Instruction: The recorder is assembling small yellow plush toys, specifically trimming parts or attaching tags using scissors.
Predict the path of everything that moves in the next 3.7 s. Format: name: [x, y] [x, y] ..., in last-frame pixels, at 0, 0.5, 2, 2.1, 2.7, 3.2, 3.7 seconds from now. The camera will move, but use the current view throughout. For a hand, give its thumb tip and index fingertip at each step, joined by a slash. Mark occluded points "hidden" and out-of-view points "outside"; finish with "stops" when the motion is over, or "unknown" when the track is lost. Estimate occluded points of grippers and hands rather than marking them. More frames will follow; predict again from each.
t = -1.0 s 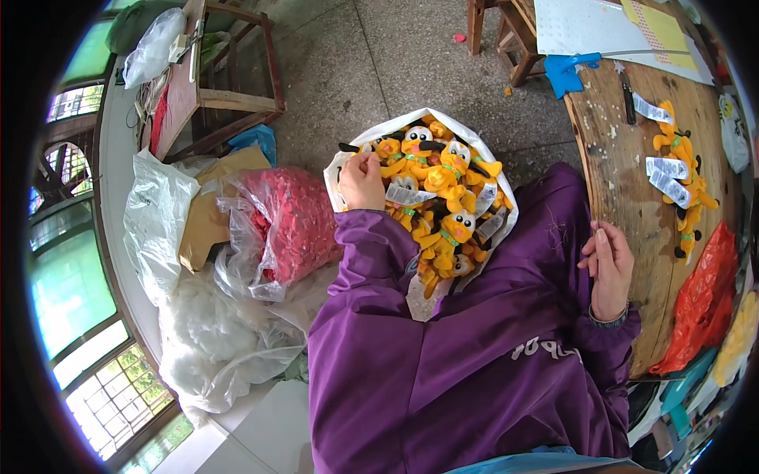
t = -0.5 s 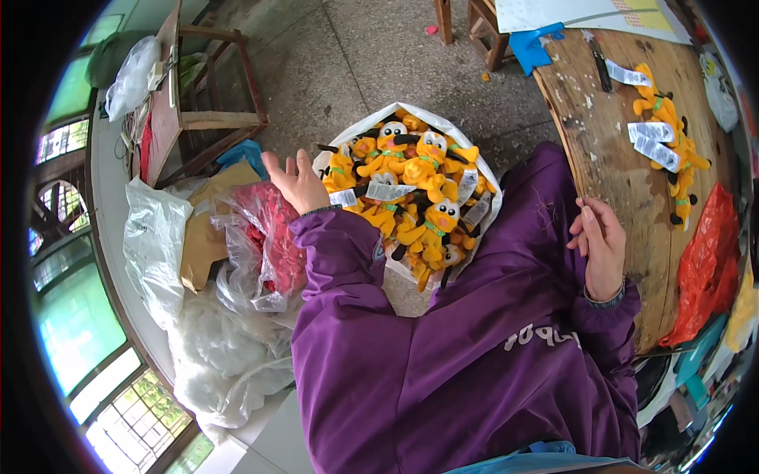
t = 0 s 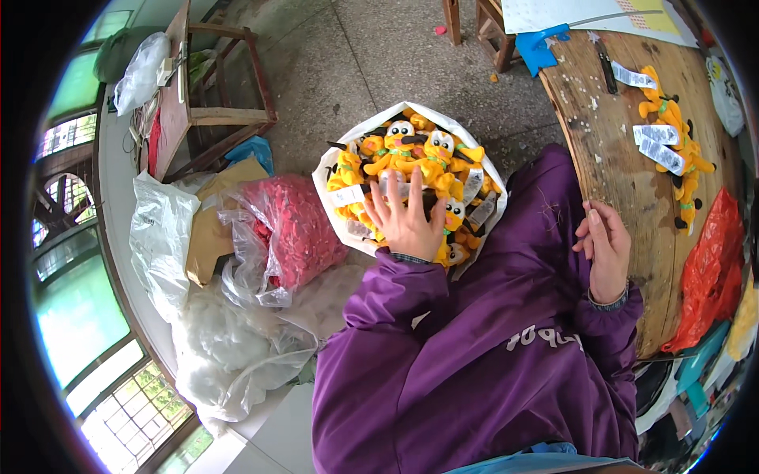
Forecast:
yellow plush dog with green collar: hidden hidden [446, 205] [447, 203] [355, 170] [317, 151] hidden
yellow plush dog with green collar: [687, 193] [687, 193] [687, 193] [687, 193] [687, 193] [687, 193] [680, 178]
small thin metal tool: hidden hidden [524, 224] [522, 225] [561, 214] hidden hidden
left hand: [435, 194]/[415, 174] [425, 193]/[409, 175] [435, 223]/[423, 184] [438, 227]/[427, 187] [351, 190]/[342, 171] [319, 162]/[304, 158] [453, 144]/[458, 118]

